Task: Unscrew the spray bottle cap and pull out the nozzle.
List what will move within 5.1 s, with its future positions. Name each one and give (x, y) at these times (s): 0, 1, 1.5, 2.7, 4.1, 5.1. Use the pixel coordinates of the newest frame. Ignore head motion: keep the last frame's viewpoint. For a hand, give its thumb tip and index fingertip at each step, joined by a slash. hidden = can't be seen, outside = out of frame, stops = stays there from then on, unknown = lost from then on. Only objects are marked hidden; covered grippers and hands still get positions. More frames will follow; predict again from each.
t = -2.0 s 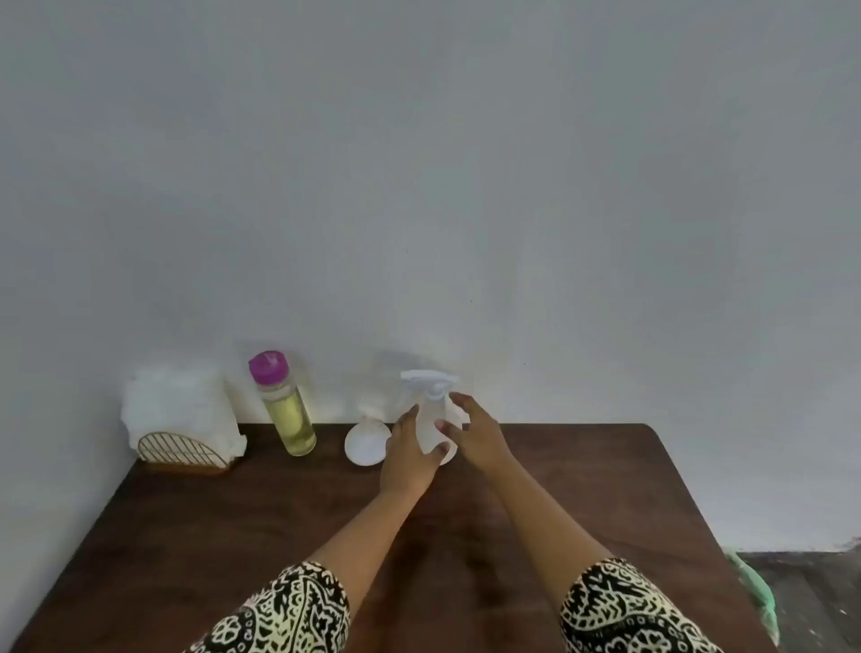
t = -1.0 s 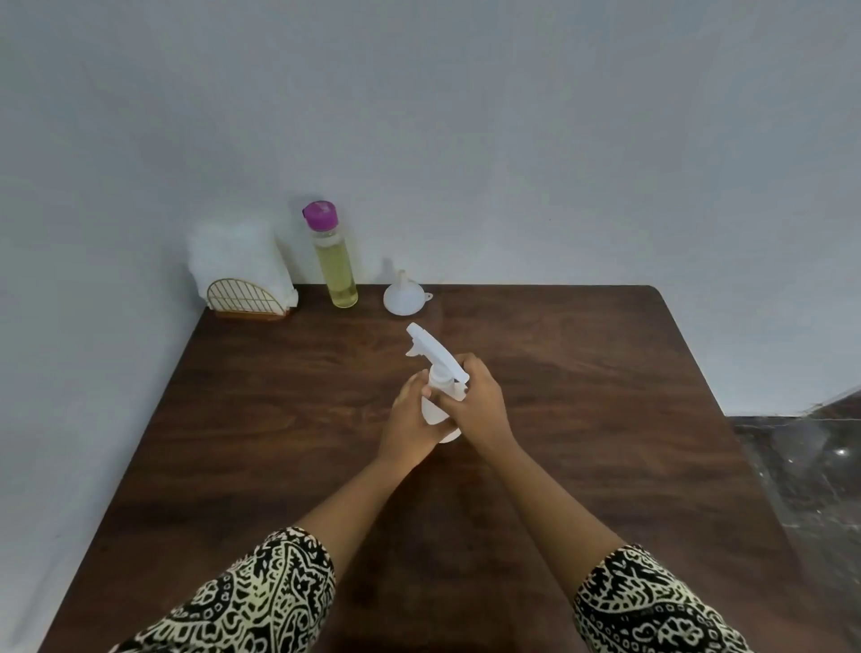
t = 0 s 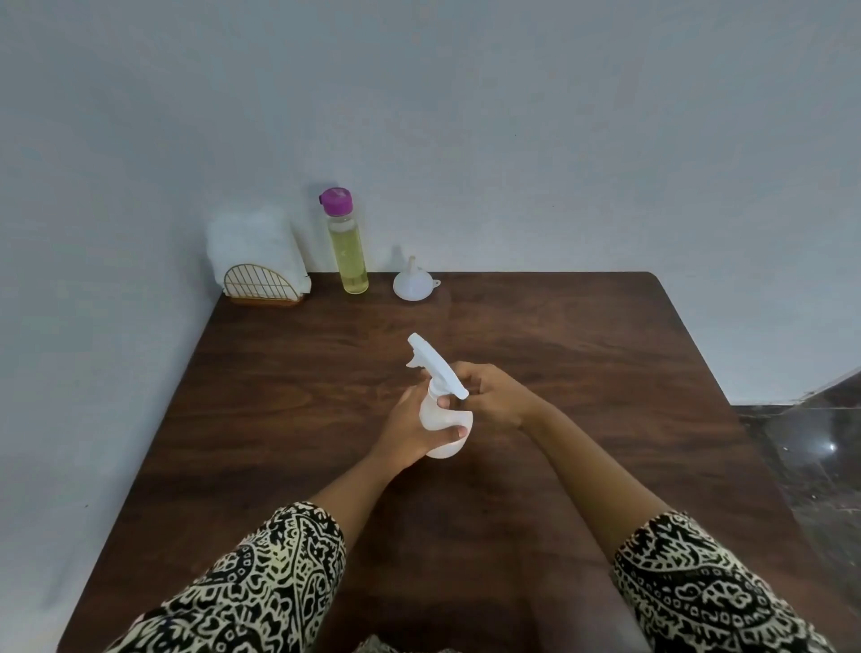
white spray bottle body: (447, 429) (444, 429) (441, 428) (447, 429) (444, 410) (444, 410)
white spray nozzle with tube: (437, 368) (438, 365) (440, 365) (465, 273) (432, 195) (586, 320)
left hand: (468, 430)/(447, 390) (470, 430)/(448, 389) (467, 431)/(448, 389) (462, 406)/(434, 353) (437, 365)/(432, 354) (545, 445)/(550, 440)
right hand: (435, 403)/(426, 387) (435, 400)/(438, 378) (428, 399)/(440, 377) (458, 316)/(459, 290) (419, 220)/(431, 206) (574, 331)/(576, 331)

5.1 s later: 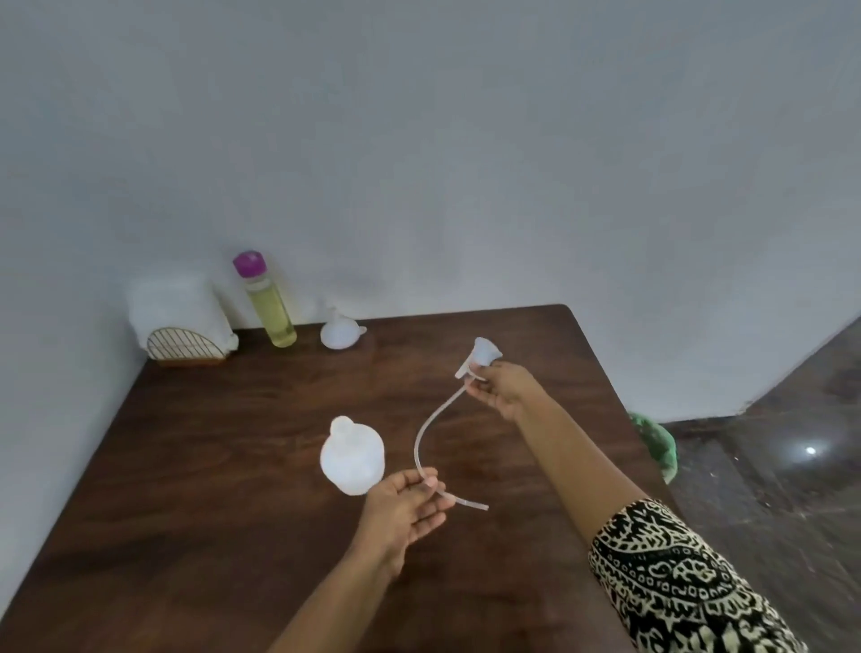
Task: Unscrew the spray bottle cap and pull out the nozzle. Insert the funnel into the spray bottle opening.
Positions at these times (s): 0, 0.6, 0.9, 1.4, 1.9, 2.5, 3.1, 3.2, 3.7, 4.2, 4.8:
white spray nozzle with tube: (480, 357) (489, 408) (475, 406) (457, 414) (461, 413) (467, 410) (446, 413) stops
white plastic funnel: (340, 331) (340, 331) (340, 331) (340, 331) (340, 331) (340, 331) (340, 331) (340, 331) (333, 330) (325, 316) (328, 362)
left hand: (432, 483)/(437, 478) (482, 542)/(487, 534) (487, 544)/(492, 536) (487, 550)/(472, 536) (489, 542)/(476, 548) (492, 505)/(482, 540) (318, 345)/(322, 357) (287, 327)/(287, 333) (310, 387)/(284, 360) (309, 386)/(283, 361) (286, 379)/(295, 374)
right hand: (467, 369)/(469, 369) (493, 424)/(487, 415) (482, 421)/(489, 410) (466, 423)/(469, 404) (464, 426)/(473, 408) (470, 426)/(485, 396) (371, 357)/(375, 351) (347, 340)/(352, 332) (328, 318)/(330, 300) (335, 296)/(336, 295) (343, 390)/(344, 378)

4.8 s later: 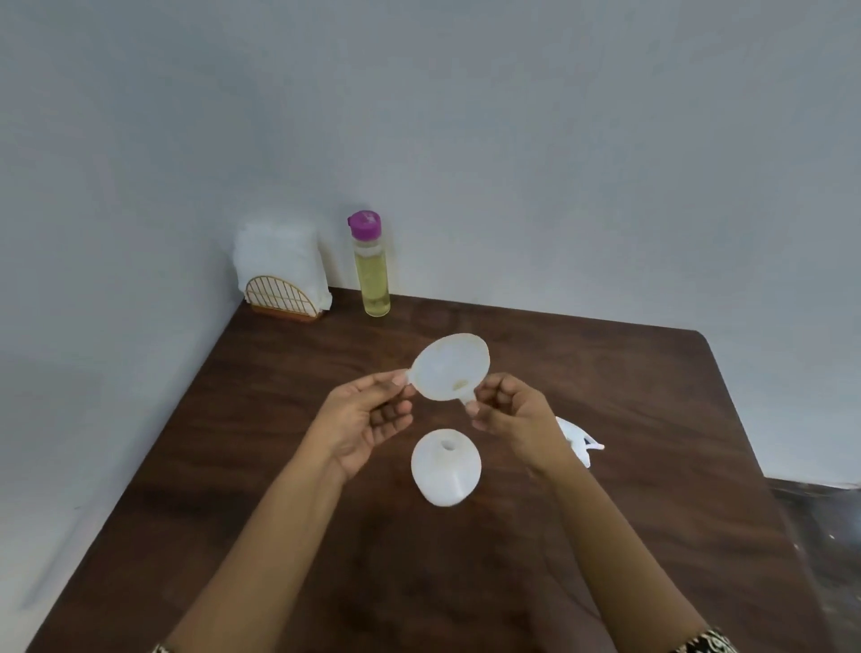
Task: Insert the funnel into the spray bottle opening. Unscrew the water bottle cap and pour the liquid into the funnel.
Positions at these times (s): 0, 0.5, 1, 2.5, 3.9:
white plastic funnel: (449, 368) (454, 409) (450, 423) stops
clear water bottle with yellow liquid: (373, 277) (373, 277) (373, 277) (322, 355) (262, 456)
purple bottle cap: (365, 225) (365, 225) (365, 225) (294, 274) (247, 363)
left hand: (405, 381)/(414, 375) (407, 406)/(412, 404) (391, 406)/(396, 413) (346, 319)/(322, 303) (295, 426)/(273, 390)
right hand: (465, 406)/(468, 392) (458, 440)/(450, 422) (493, 377)/(482, 374) (268, 304)/(288, 272) (258, 419)/(151, 338)

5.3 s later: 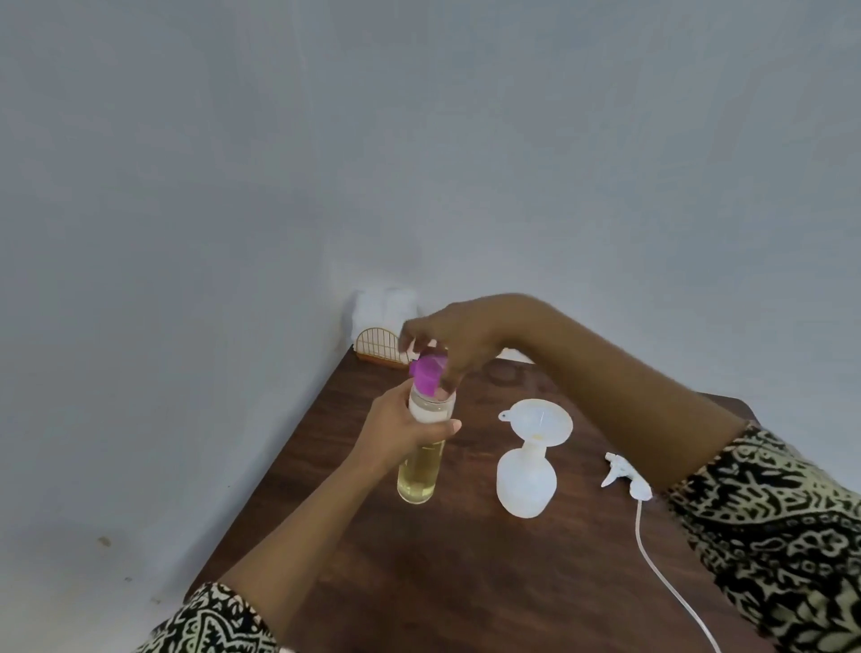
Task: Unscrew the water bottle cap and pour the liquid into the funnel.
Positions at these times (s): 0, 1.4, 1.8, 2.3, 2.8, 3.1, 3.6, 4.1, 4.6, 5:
clear water bottle with yellow liquid: (424, 447) (531, 489) (554, 529) (584, 545) (633, 517) (624, 474) (633, 446) (629, 446) (623, 443) (620, 439)
purple bottle cap: (428, 373) (621, 434) (609, 518) (598, 521) stops
left hand: (458, 424)/(442, 405) (566, 468)/(526, 443) (584, 511)/(547, 485) (610, 533)/(579, 501) (680, 504)/(633, 471) (526, 409)/(506, 397) (511, 420)/(513, 426) (517, 413)/(513, 420) (512, 415)/(514, 420) (511, 421)/(514, 424)
right hand: (432, 393)/(405, 350) (620, 456)/(606, 414) (608, 538)/(605, 501) (614, 566)/(586, 489) (635, 543)/(607, 486) (607, 494)/(610, 446) (615, 460)/(617, 413) (614, 460)/(616, 414) (609, 460)/(608, 414) (613, 460)/(600, 407)

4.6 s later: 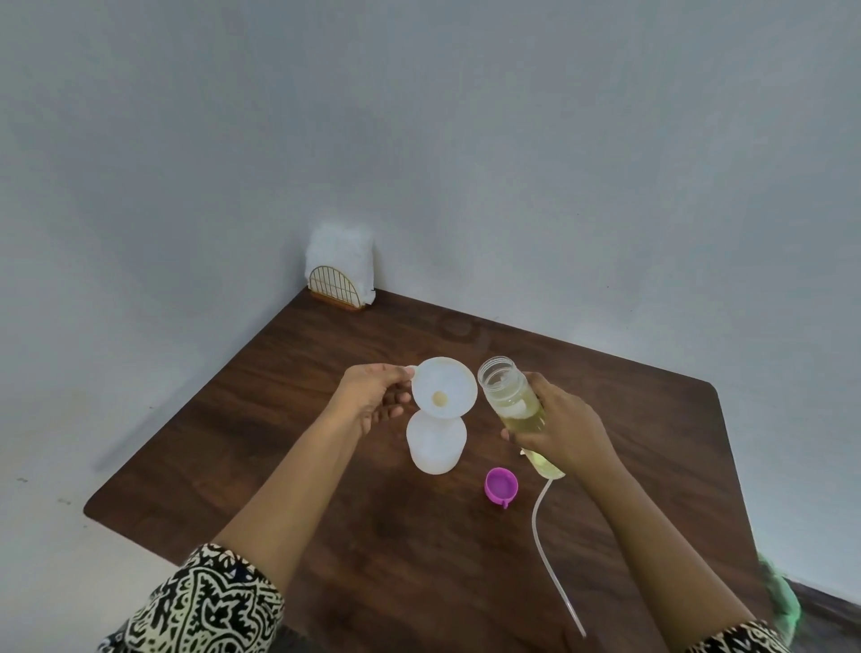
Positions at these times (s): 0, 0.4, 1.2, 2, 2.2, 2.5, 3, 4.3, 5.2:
right hand: (502, 430)/(515, 381) (510, 430)/(511, 374) (517, 421)/(506, 366) (518, 416)/(501, 363) stops

